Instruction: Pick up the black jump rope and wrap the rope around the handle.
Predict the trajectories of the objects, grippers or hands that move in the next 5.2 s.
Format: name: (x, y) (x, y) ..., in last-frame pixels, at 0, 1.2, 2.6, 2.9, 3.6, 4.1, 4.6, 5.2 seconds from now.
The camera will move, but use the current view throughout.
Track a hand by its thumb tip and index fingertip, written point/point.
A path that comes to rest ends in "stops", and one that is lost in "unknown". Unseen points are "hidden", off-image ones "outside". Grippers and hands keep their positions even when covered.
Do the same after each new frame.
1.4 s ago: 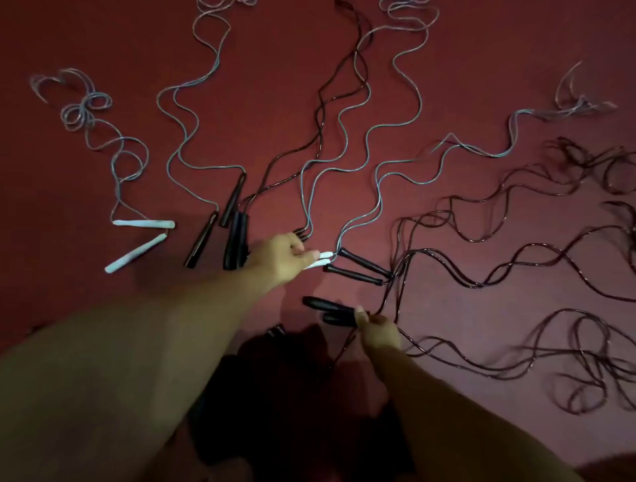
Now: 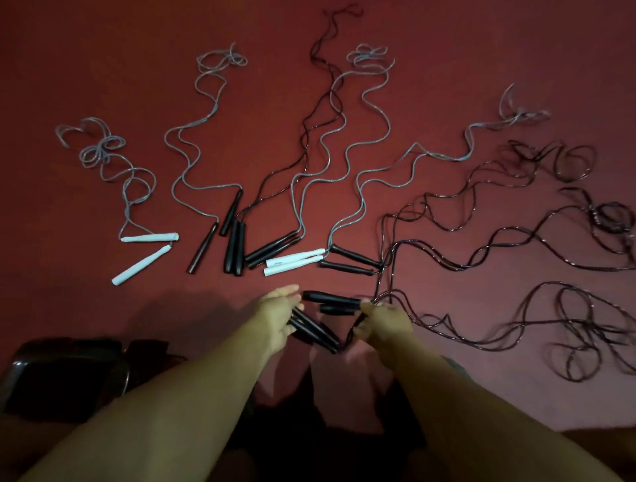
black jump rope: (313, 331) outside (335, 70) (343, 60) (276, 65) (306, 91) (315, 113) (304, 47)
left hand: (299, 302)/(302, 288) outside (365, 90)/(320, 136) (353, 91)/(330, 113) (294, 102)/(296, 105) (312, 115)/(330, 114) (339, 102)/(336, 143) (319, 34)/(329, 82)
right hand: (359, 305)/(362, 310) outside/(338, 52) outside/(405, 61) outside/(390, 38) (390, 71)/(472, 99) (434, 78)/(444, 116) (454, 39)/(443, 82) (385, 89)/(382, 101)

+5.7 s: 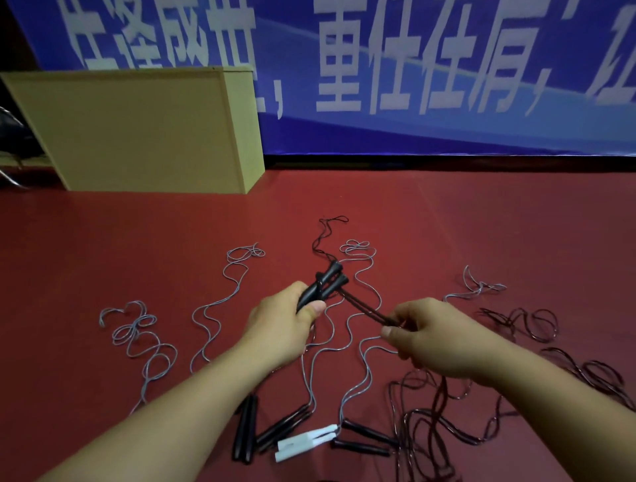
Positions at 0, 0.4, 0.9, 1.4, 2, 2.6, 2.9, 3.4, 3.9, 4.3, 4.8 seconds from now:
black jump rope: (315, 290) (336, 318) (383, 367) (344, 273) (312, 273) (314, 263) (312, 260) (321, 294) (375, 377) (388, 342) (335, 267)
left hand: (318, 299)/(311, 308) (341, 330)/(329, 340) (390, 379)/(378, 382) (350, 282)/(351, 297) (314, 275)/(321, 290) (317, 266)/(324, 283) (315, 264)/(322, 280) (322, 304)/(315, 312) (378, 387)/(367, 390) (396, 351)/(387, 365) (332, 267)/(345, 285)
right hand: (380, 325)/(389, 341) (380, 311)/(378, 324) (396, 320)/(403, 315) (377, 313)/(373, 338) (379, 309)/(379, 310) (394, 298)/(394, 315) (387, 319)/(386, 324) (379, 314)/(386, 329) (379, 320)/(385, 330) (397, 332)/(395, 338) (365, 312)/(372, 314)

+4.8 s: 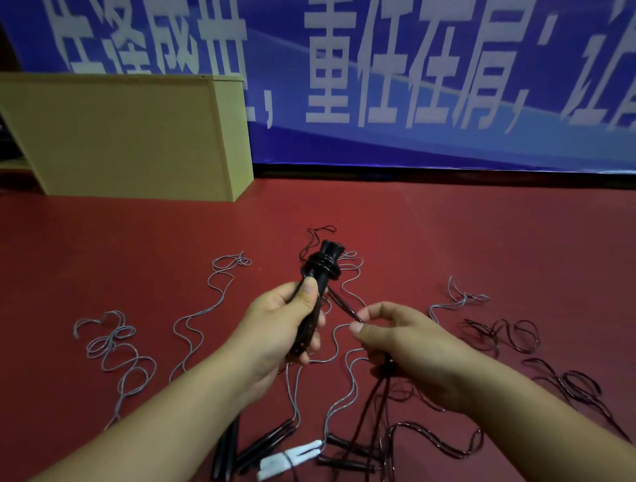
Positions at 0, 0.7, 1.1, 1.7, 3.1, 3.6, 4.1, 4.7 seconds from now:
black jump rope: (318, 278) (300, 306) (332, 331) (376, 363) (306, 289) (337, 326) (374, 374) (391, 379)
left hand: (315, 278)/(328, 297) (295, 313)/(289, 323) (329, 340)/(328, 332) (369, 372)/(369, 375) (303, 301)/(297, 301) (328, 339)/(325, 332) (360, 382)/(358, 381) (372, 405)/(373, 398)
right hand: (348, 325)/(354, 326) (345, 345)/(353, 362) (373, 304)/(368, 320) (384, 312)/(394, 313) (349, 321)/(359, 338) (364, 302)/(368, 327) (367, 325)/(385, 319) (381, 325)/(387, 322)

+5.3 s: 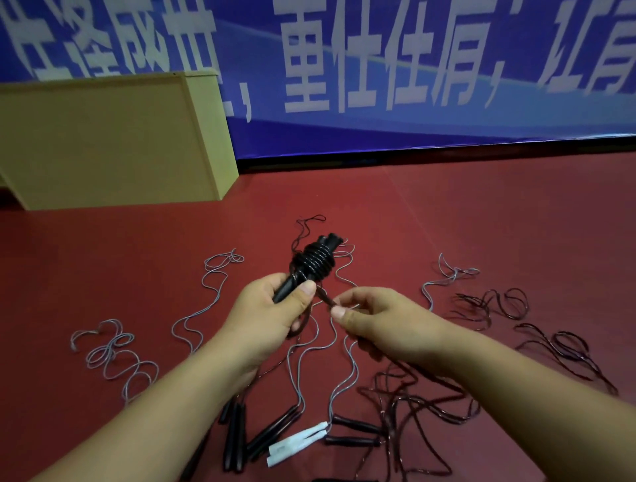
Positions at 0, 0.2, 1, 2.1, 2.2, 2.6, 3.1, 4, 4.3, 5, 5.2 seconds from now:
black jump rope: (311, 266) (282, 263) (348, 356) (319, 264) (313, 264) (307, 275) (308, 296) (379, 341) (352, 282) (291, 269) (303, 283)
left hand: (310, 283)/(303, 303) (286, 280)/(276, 297) (334, 372)/(330, 361) (318, 288)/(314, 292) (312, 289)/(307, 292) (301, 298)/(289, 296) (300, 317)/(294, 316) (356, 357)/(352, 357) (342, 305)/(340, 309) (286, 285)/(287, 290) (294, 296)/(288, 299)
right hand: (329, 311)/(328, 314) (330, 325)/(340, 330) (338, 314)/(350, 316) (330, 314)/(333, 326) (321, 327)/(327, 330) (326, 316)/(333, 329) (330, 305)/(336, 319) (370, 303)/(371, 301) (357, 303)/(360, 317) (329, 321)/(326, 330) (329, 321)/(316, 328)

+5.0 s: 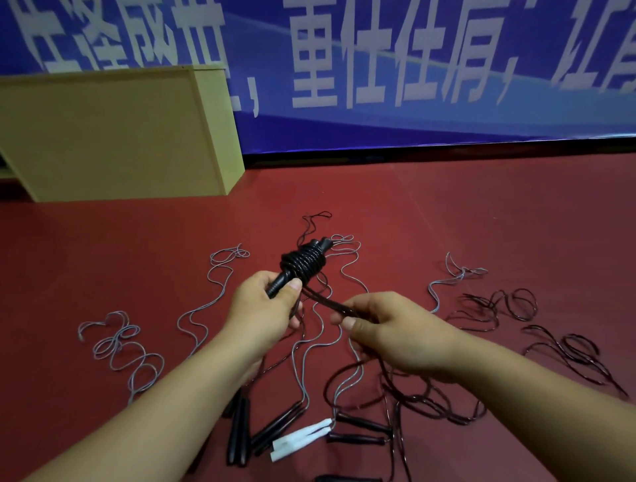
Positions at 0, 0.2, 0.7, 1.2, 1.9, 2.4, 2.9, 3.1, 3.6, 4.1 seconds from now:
black jump rope: (301, 264) (313, 279) (350, 343) (381, 356) (347, 270) (317, 267) (306, 264) (300, 268) (346, 349) (383, 394)
left hand: (296, 280)/(296, 285) (303, 292)/(297, 295) (335, 352)/(333, 344) (351, 366)/(352, 367) (339, 289)/(334, 301) (316, 284)/(304, 292) (303, 282)/(289, 289) (298, 285)/(283, 292) (329, 361)/(319, 355) (351, 396)/(357, 396)
right hand: (339, 318)/(335, 327) (339, 318)/(326, 325) (348, 323)/(352, 318) (367, 317)/(380, 321) (350, 346)/(339, 331) (337, 326)/(333, 332) (347, 319)/(338, 320) (350, 328)/(355, 338) (353, 311)/(342, 315) (349, 329)/(384, 327)

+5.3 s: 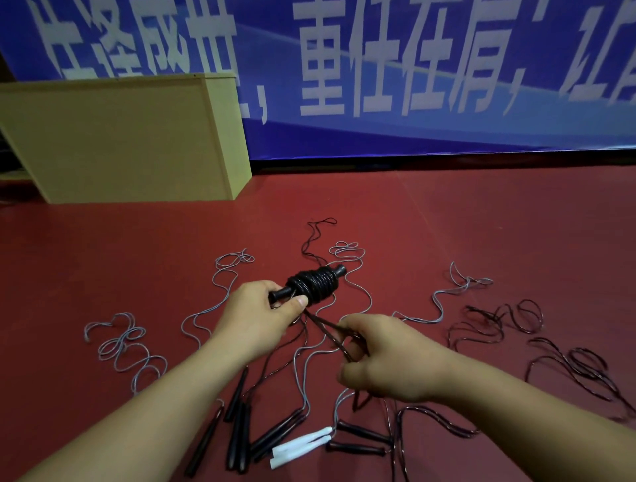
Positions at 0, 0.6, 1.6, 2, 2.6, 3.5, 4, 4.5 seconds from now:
black jump rope: (311, 285) (314, 322) (377, 323) (333, 273) (327, 252) (290, 250) (282, 250) (314, 297)
left hand: (302, 294)/(290, 306) (303, 331)/(287, 329) (343, 347)/(348, 338) (316, 290)/(314, 307) (315, 282)/(321, 282) (288, 271)/(293, 277) (282, 271)/(283, 277) (306, 311)/(300, 326)
right hand: (345, 368)/(345, 354) (355, 349)/(338, 349) (366, 329)/(373, 348) (338, 321)/(334, 324) (353, 302)/(348, 320) (345, 284)/(339, 290) (357, 326)/(360, 310) (347, 281)/(364, 298)

